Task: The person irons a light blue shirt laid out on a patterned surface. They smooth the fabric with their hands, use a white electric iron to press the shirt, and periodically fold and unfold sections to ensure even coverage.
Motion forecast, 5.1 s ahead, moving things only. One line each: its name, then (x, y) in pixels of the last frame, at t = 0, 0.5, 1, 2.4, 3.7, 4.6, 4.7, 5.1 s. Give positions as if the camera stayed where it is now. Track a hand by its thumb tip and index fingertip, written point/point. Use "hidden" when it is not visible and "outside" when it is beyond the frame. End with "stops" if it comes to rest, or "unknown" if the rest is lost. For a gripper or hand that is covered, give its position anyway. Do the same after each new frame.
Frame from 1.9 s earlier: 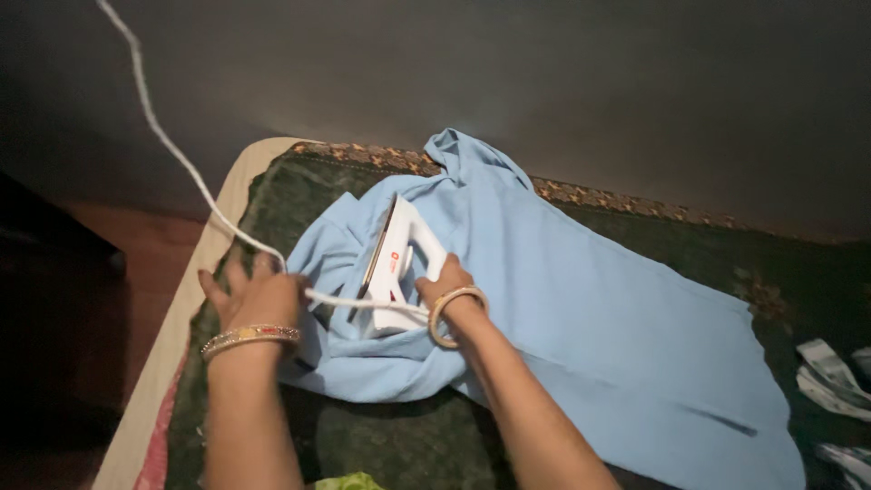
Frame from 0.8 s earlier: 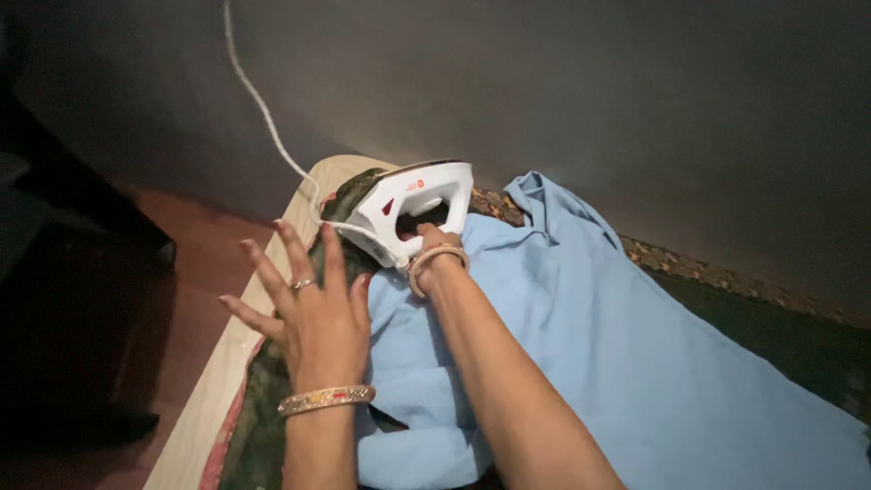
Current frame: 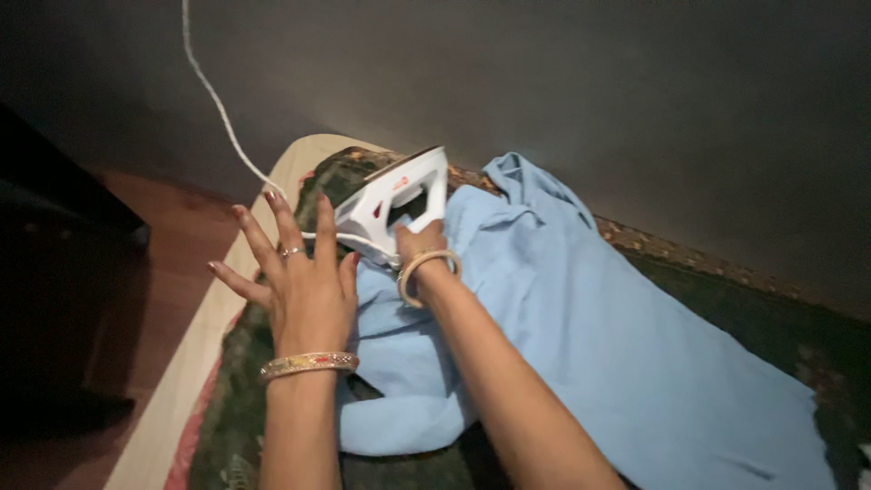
light blue shirt: (558, 333) (558, 333) (558, 333) (594, 365) (641, 390) (660, 348) (745, 340) (804, 347)
left hand: (356, 256)/(325, 201) (504, 297)/(496, 231) (557, 393)/(584, 358) (518, 418)/(535, 396) (612, 409)/(593, 379) (597, 300)/(626, 274) (660, 230)/(687, 220) (759, 334)/(772, 348)
right hand: (400, 225)/(434, 226) (512, 276)/(522, 240) (717, 448)/(744, 425) outside outside outside outside outside

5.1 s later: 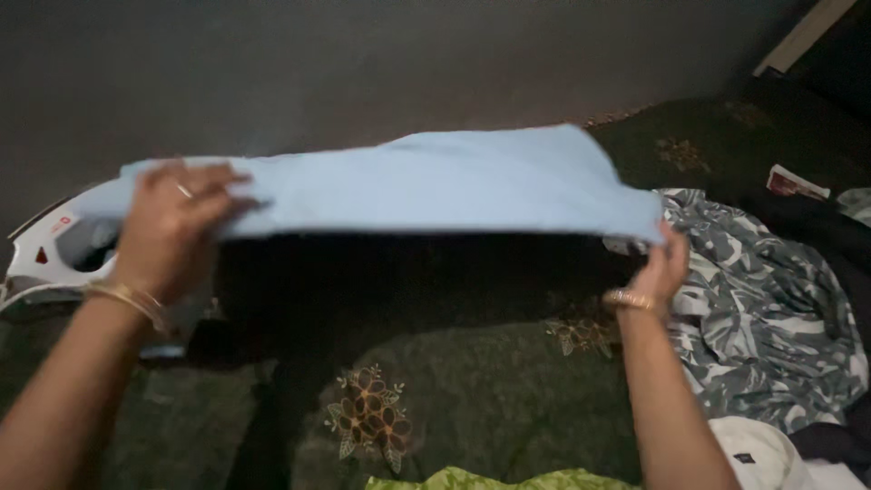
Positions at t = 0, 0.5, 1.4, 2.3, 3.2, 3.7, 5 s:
light blue shirt: (381, 191) (354, 265) (357, 277) (358, 271) (352, 283) (340, 291) (356, 287)
left hand: (229, 204)/(252, 208) (227, 386)/(266, 368) (240, 285)/(253, 267) (308, 350)/(322, 322) (373, 366)/(357, 318) (382, 335)/(371, 293) (314, 295)/(318, 282)
right hand: (653, 239)/(655, 226) (630, 319)/(626, 312) (595, 303)/(604, 293) (569, 351)/(554, 313) (597, 317)/(595, 302) (585, 301)/(594, 296) (585, 308)/(595, 285)

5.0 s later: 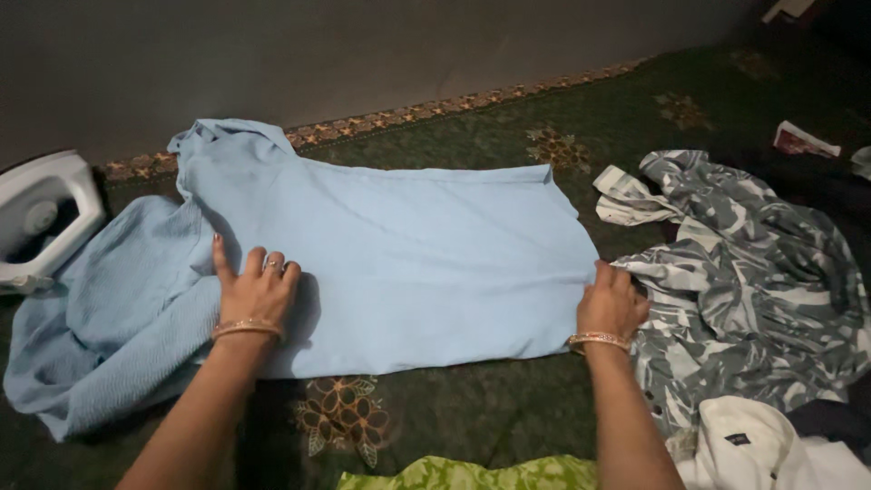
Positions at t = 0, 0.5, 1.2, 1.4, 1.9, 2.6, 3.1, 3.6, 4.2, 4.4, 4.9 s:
white electric iron: (41, 220) (41, 220) (41, 220) (41, 220) (41, 220) (41, 220) (41, 220) (27, 227) outside outside (304, 287)
left hand: (283, 282)/(287, 268) (388, 352)/(377, 303) (319, 335)/(294, 290) (310, 346)/(289, 298) (260, 329)/(260, 296) outside outside outside outside outside (156, 251)/(118, 212)
right hand: (587, 288)/(599, 262) (453, 333)/(478, 296) (529, 303)/(557, 277) (529, 301)/(558, 276) (442, 296)/(463, 253) (111, 262)/(113, 192) (34, 236)/(80, 203) (38, 238)/(85, 221) outside outside (321, 280)/(305, 244)

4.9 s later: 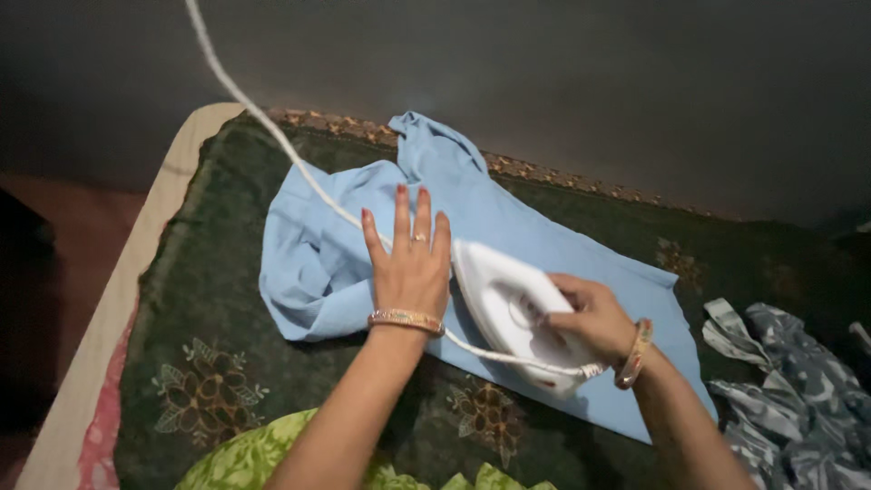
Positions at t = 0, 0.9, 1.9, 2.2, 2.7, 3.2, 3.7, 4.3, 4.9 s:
white electric iron: (523, 317) (502, 377) (541, 395) (557, 376) (591, 384) (617, 391) (651, 409) (654, 431) (653, 425)
left hand: (442, 247)/(438, 209) (420, 255)/(416, 257) (518, 355)/(537, 323) (517, 359)/(531, 316) (508, 424)/(548, 418) (497, 386)/(517, 348) (492, 347)/(489, 311) (524, 358)/(515, 316) (563, 394)/(562, 352)
right hand: (546, 319)/(531, 283) (512, 380)/(490, 337) (545, 372)/(540, 349) (563, 349)/(560, 330) (599, 357)/(603, 342) (627, 364)/(628, 349) (658, 381)/(657, 369) (680, 399)/(682, 407) (678, 389)/(678, 398)

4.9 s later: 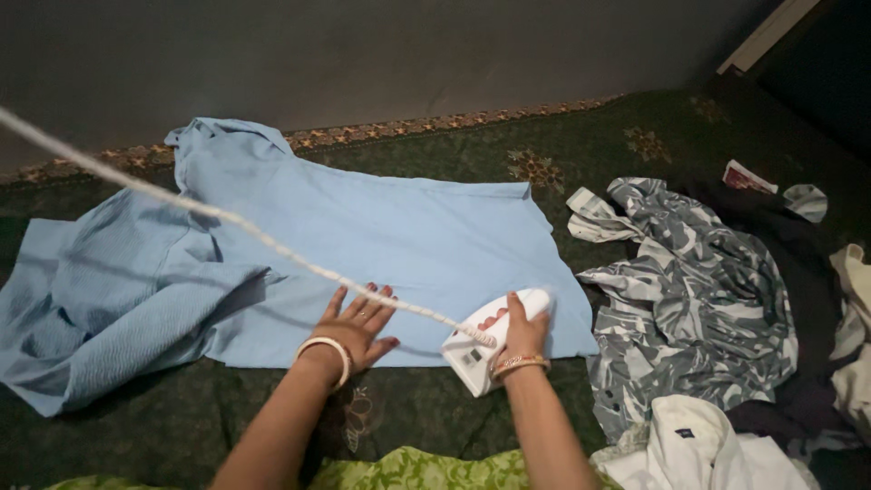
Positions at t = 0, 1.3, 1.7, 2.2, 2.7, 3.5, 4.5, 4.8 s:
white electric iron: (494, 338) (374, 334) (361, 302) (357, 295) (128, 217) outside (52, 203) (38, 194)
left hand: (394, 342)/(392, 300) (261, 339)/(256, 279) (291, 360)/(287, 299) (217, 314)/(202, 290) (97, 247)/(21, 188) outside outside outside
right hand: (511, 294)/(517, 302) (377, 290)/(380, 298) (373, 251)/(381, 266) (363, 260)/(377, 257) (206, 190)/(224, 181) (23, 135)/(26, 144) (115, 194)/(156, 206) (92, 199)/(133, 182)

